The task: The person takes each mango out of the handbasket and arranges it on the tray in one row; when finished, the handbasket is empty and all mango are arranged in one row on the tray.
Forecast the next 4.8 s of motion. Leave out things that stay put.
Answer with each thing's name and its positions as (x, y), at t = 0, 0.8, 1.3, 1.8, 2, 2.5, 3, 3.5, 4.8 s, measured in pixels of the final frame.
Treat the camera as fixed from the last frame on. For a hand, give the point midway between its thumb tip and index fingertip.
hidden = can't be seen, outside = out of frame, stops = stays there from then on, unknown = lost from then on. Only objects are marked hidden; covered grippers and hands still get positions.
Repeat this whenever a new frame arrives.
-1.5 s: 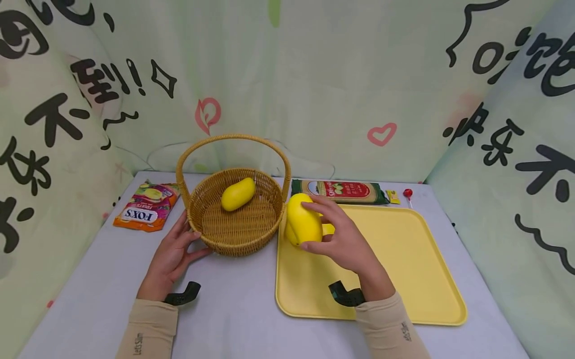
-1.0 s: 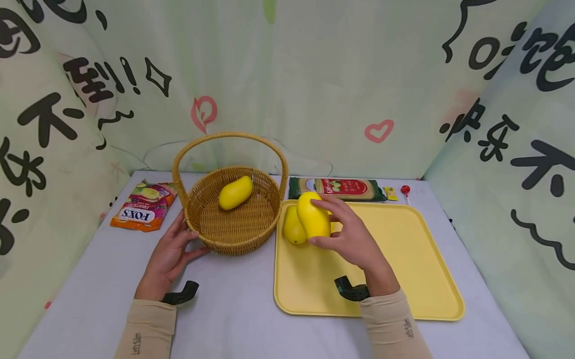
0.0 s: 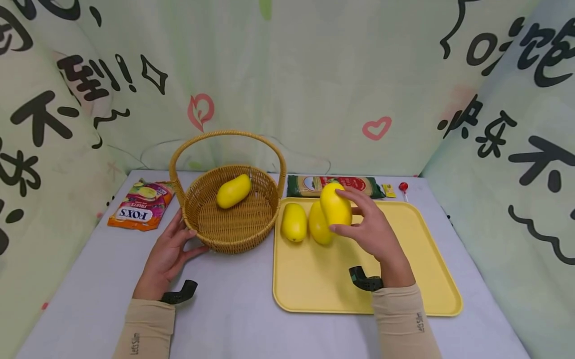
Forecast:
yellow mango: (336, 205) (345, 205) (350, 208) (350, 212) (350, 215) (349, 221) stops
right hand: (340, 208) (349, 207) (353, 207) (353, 210) (353, 212) (351, 217) (350, 219) (349, 219) (358, 208)

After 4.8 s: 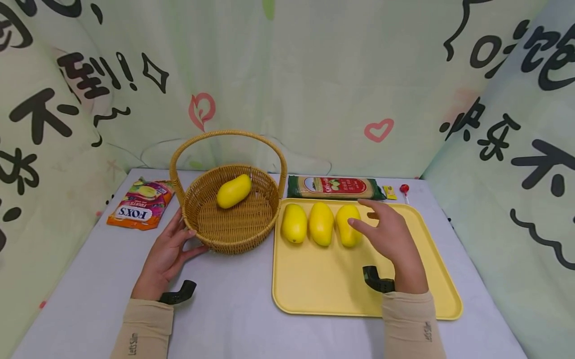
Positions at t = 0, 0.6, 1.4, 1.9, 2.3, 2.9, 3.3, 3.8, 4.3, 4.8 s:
yellow mango: (234, 190) (234, 190) (234, 190) (234, 190) (233, 192) (233, 192) (233, 192) (232, 203) (238, 207) (240, 208)
right hand: (359, 210) (348, 210) (287, 203) (259, 190) (241, 188) (235, 192) (232, 192) (229, 198) (239, 208) (239, 212)

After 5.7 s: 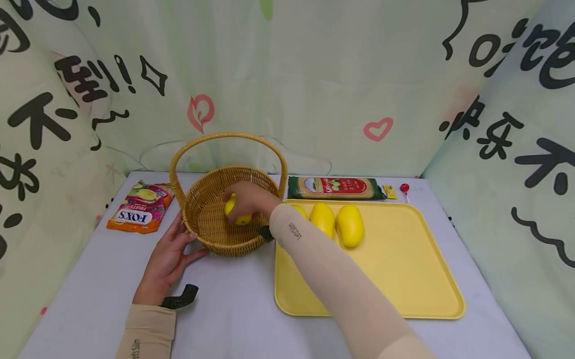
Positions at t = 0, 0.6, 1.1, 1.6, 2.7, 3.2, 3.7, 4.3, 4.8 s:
yellow mango: (238, 209) (239, 208) (262, 221) (301, 228) (372, 215) (373, 214) (378, 215) (383, 216) (386, 219)
right hand: (236, 210) (242, 209) (270, 221) (309, 229) (377, 213) (376, 210) (381, 211) (385, 213) (385, 218)

